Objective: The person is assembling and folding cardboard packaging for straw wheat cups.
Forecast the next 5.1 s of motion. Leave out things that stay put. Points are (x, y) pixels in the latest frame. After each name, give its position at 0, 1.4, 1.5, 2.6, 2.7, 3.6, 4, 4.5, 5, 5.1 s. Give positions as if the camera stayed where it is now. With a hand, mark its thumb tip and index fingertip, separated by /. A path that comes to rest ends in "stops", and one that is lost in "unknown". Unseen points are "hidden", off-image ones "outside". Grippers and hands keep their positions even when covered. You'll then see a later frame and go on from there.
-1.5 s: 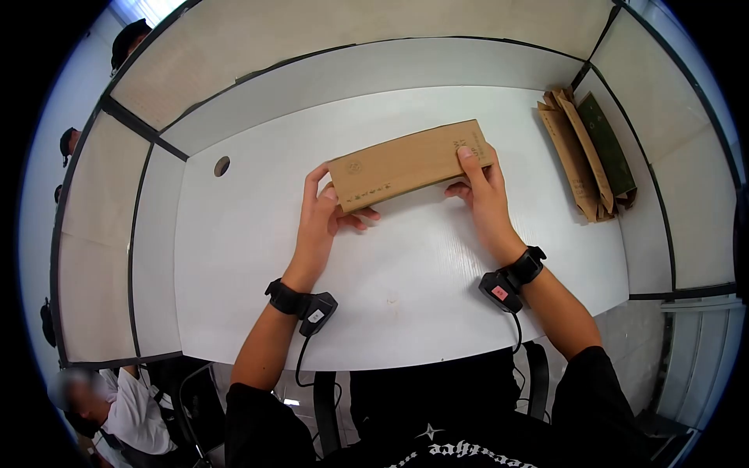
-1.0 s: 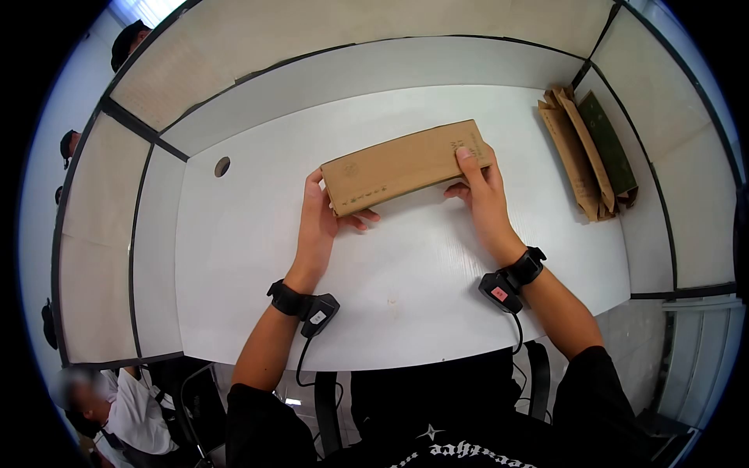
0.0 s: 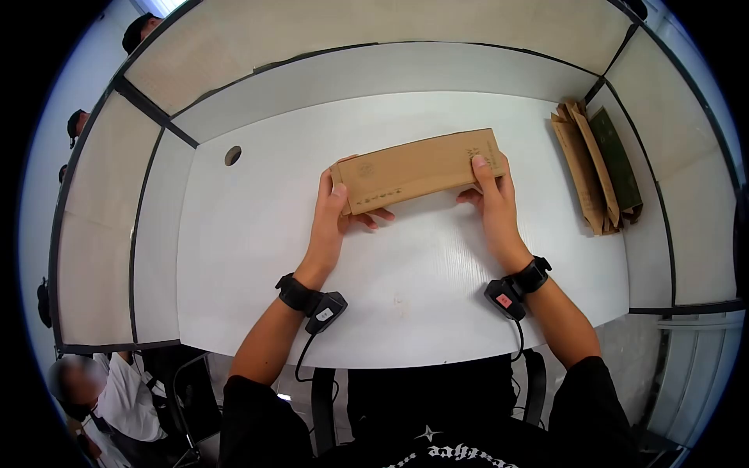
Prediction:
brown and green cardboard cup box: (418, 170) (369, 173) (374, 173) (390, 170) (388, 170) (381, 177) (381, 180) (389, 175) (183, 202) (183, 202)
left hand: (342, 179)/(356, 163) (346, 174)/(353, 160) (352, 179)/(348, 159) (316, 166)/(320, 143) (316, 165)/(314, 140) (303, 163)/(313, 142) (307, 162)/(318, 141) (355, 176)/(319, 138) (324, 172)/(303, 150) (318, 174)/(317, 159)
right hand: (478, 155)/(474, 146) (414, 243)/(422, 166) (412, 251)/(415, 172) (466, 162)/(465, 144) (464, 164)/(462, 144) (450, 176)/(452, 141) (454, 174)/(451, 148) (457, 171)/(465, 138) (474, 165)/(492, 141) (474, 166)/(494, 143)

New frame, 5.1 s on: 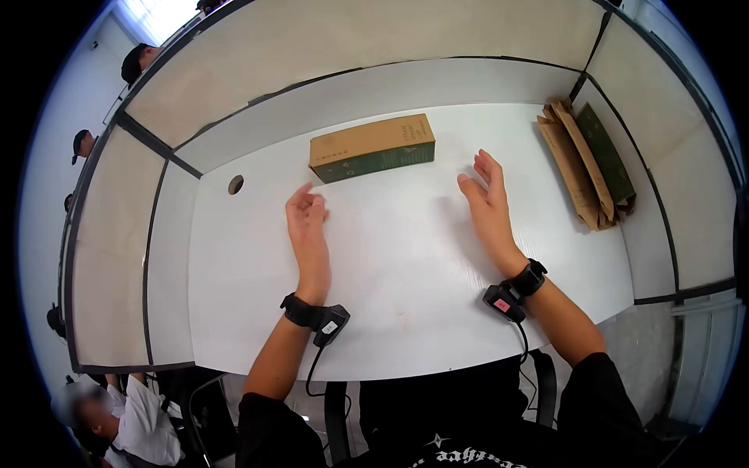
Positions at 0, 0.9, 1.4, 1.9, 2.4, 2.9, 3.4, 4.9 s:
brown and green cardboard cup box: (606, 154) (606, 154) (606, 154) (598, 148) (587, 150) (613, 113) (361, 213) (368, 202)
left hand: (315, 199)/(313, 185) (349, 206)/(365, 216) (352, 208)/(367, 218) (350, 207)/(365, 220) (347, 211)/(364, 218) (345, 211)/(361, 222) (353, 210)/(354, 189) (338, 209)/(331, 182)
right hand: (461, 178)/(480, 153) (414, 195)/(399, 197) (479, 156)/(473, 144) (593, 153)/(621, 136) (583, 171)/(606, 145) (609, 149)/(610, 122) (401, 265)/(380, 212) (394, 256)/(389, 200)

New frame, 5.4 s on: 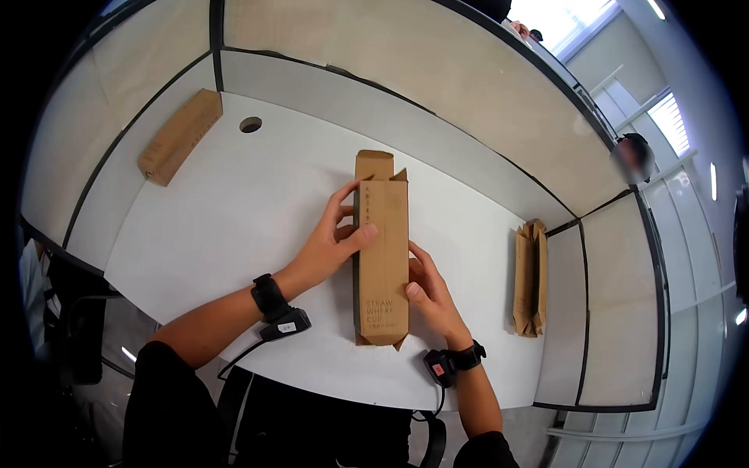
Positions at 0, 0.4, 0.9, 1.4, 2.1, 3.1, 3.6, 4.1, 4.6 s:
brown and green cardboard cup box: (383, 255) (380, 257) (385, 274) (392, 278) (377, 305) stops
left hand: (372, 223)/(356, 181) (368, 216)/(360, 185) (380, 230)/(369, 200) (383, 239)/(372, 203) (396, 194)/(384, 206) (444, 299)/(443, 283) (434, 300)/(435, 284) (415, 202)/(404, 200) (380, 166)/(382, 168)
right hand: (402, 285)/(404, 239) (398, 280)/(405, 238) (411, 272)/(414, 238) (422, 262)/(421, 239) (426, 250)/(420, 247) (453, 218)/(444, 220) (464, 218)/(457, 212) (410, 224)/(407, 211) (334, 270)/(345, 241)

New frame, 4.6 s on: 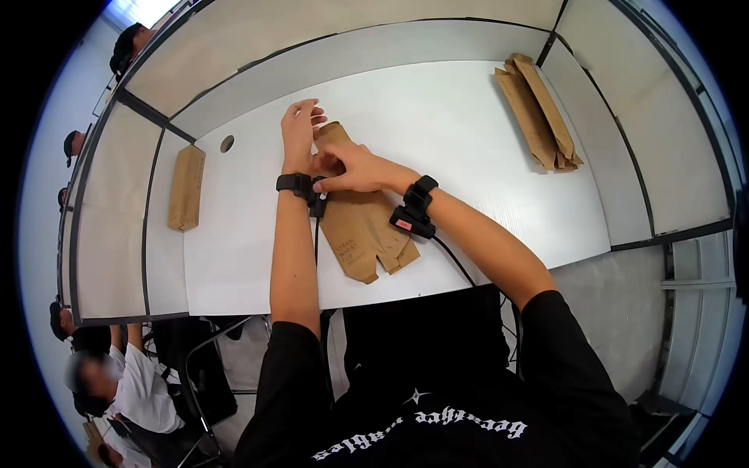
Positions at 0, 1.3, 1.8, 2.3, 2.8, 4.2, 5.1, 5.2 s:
brown and green cardboard cup box: (359, 211) (380, 173) (378, 172) (379, 181) (382, 185) (378, 193) (387, 187) (340, 191)
left hand: (313, 100)/(319, 100) (318, 98)/(321, 98) (330, 112)/(336, 113) (356, 123)/(347, 124) (343, 126)/(338, 132) (325, 126)/(338, 138) (304, 124)/(324, 149) (291, 122)/(311, 142)
right hand: (316, 192)/(319, 168) (371, 138)/(395, 94) (372, 134)/(395, 97) (370, 133)/(391, 104) (362, 152)/(389, 101) (361, 149)/(367, 122) (386, 124)/(377, 114) (392, 117)/(383, 106)

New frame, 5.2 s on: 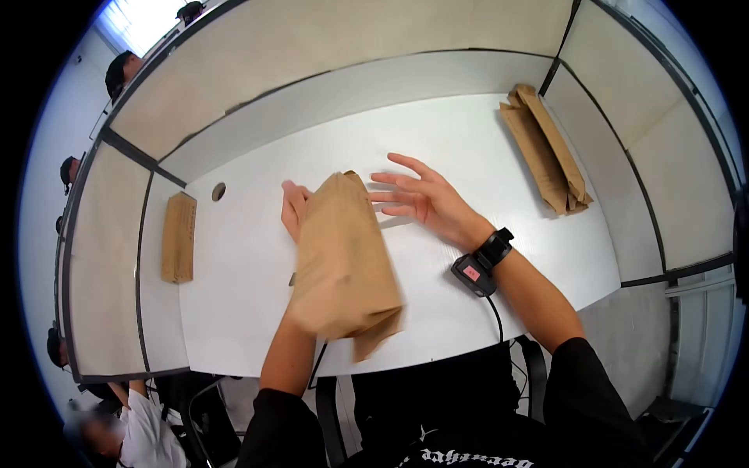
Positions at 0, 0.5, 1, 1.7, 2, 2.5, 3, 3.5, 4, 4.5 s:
brown and green cardboard cup box: (345, 260) (363, 183) (344, 162) (376, 161) (378, 160) (381, 159) (378, 149) (377, 152) (380, 156) (368, 160)
left hand: (286, 178)/(310, 200) (295, 186)/(298, 179) (324, 182)/(327, 168) (368, 208)/(373, 164) (379, 214)/(386, 171) (382, 205)/(381, 171) (367, 198)/(371, 171) (363, 197)/(362, 168) (373, 201)/(367, 161) (358, 194)/(358, 168)
right hand: (401, 174)/(388, 156) (393, 215)/(380, 154) (374, 212)/(376, 226) (402, 173)/(390, 152) (416, 166)/(393, 145) (418, 178)/(393, 147) (389, 194)/(389, 147) (390, 209)/(386, 147) (390, 203)/(389, 146) (388, 196)/(377, 156)

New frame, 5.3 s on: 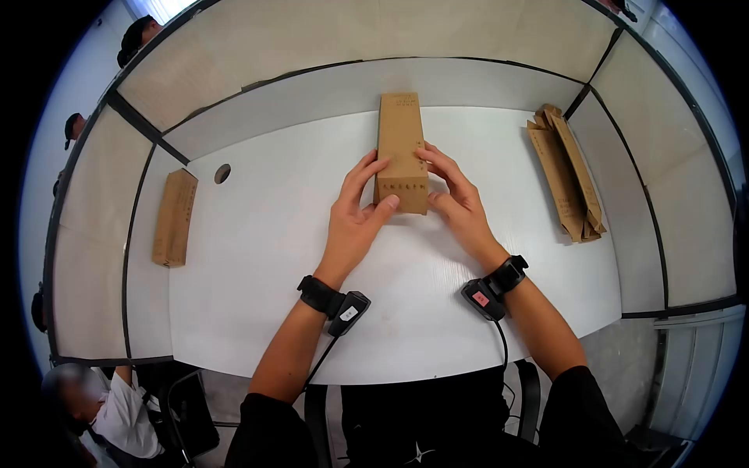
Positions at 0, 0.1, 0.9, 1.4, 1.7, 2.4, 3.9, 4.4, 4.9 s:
brown and green cardboard cup box: (401, 149) (400, 148) (395, 148) (383, 148) (383, 145) (390, 147) (393, 145) (405, 138) (390, 149)
left hand: (395, 198)/(386, 158) (389, 195)/(382, 159) (376, 198)/(356, 147) (383, 200)/(371, 152) (378, 199)/(372, 154) (392, 205)/(402, 165) (403, 210)/(394, 156) (396, 200)/(396, 172) (397, 201)/(398, 170)
right hand: (430, 198)/(418, 151) (427, 203)/(417, 150) (418, 197)/(426, 160) (416, 225)/(407, 171) (409, 223)/(402, 167) (409, 206)/(422, 163) (408, 196)/(426, 162) (407, 186)/(433, 145) (407, 196)/(418, 159)

